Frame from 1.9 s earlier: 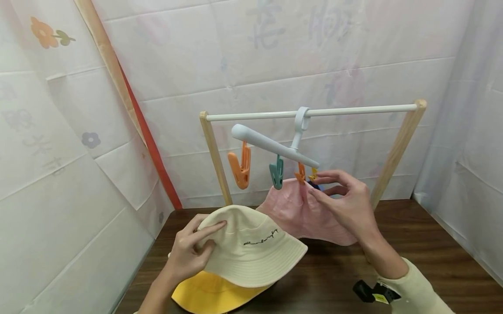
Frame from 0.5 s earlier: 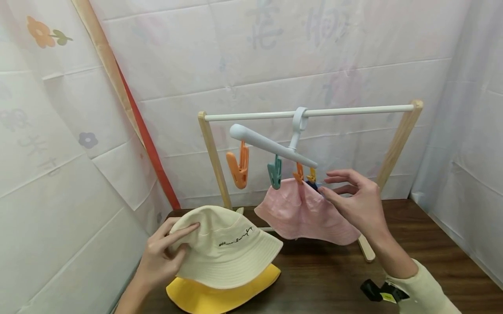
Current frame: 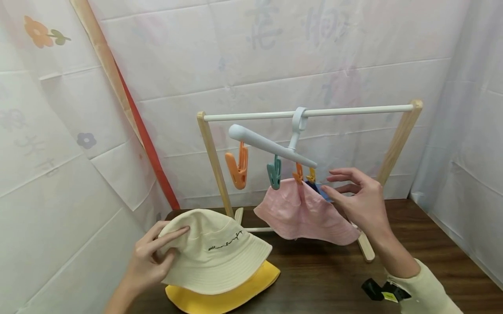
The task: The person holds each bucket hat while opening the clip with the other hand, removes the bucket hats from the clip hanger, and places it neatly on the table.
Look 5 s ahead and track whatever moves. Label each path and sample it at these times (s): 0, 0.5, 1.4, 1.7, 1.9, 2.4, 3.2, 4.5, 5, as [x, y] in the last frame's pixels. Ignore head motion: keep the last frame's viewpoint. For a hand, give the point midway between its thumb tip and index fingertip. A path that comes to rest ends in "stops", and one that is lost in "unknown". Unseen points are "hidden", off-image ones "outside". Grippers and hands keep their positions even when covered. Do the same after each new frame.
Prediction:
cream bucket hat with black lettering: [212, 250] [207, 252] [201, 253] [200, 254] [199, 254] [197, 257] [193, 261] [184, 263] [177, 267]
left hand: [172, 241] [167, 243] [164, 243] [164, 242] [164, 243] [163, 246] [161, 248] [156, 247] [148, 252]
right hand: [320, 181] [318, 180] [308, 180] [305, 180] [303, 179] [301, 178] [298, 179] [300, 189] [301, 195]

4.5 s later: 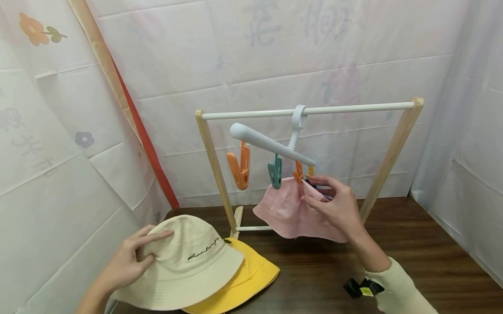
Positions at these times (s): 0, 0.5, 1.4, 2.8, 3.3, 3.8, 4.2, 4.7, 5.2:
cream bucket hat with black lettering: [183, 263] [177, 266] [177, 270] [181, 272] [182, 272] stops
left hand: [155, 247] [147, 252] [150, 254] [157, 256] [161, 254] [166, 254] [168, 255] [170, 256] [170, 258]
right hand: [300, 188] [301, 194] [304, 204] [303, 211] [304, 211] stops

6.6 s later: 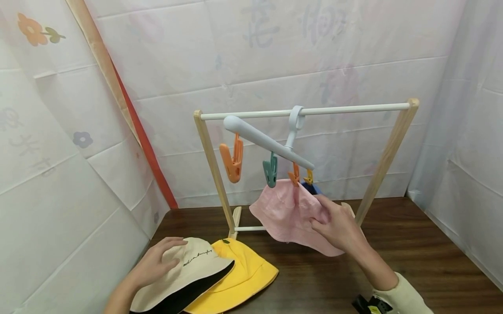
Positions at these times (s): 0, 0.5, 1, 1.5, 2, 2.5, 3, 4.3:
left hand: [177, 254] [184, 250] [190, 246] [199, 241] [208, 238] [216, 233] [224, 229] unknown

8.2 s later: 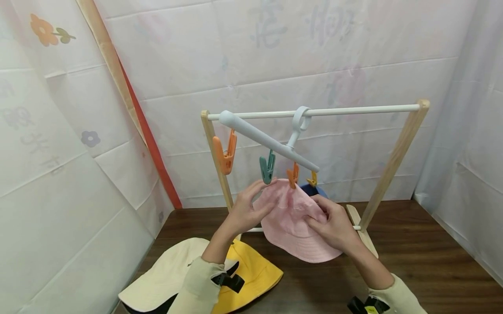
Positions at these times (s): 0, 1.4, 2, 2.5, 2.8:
left hand: [270, 194] [273, 180] [277, 178] [282, 177] unknown

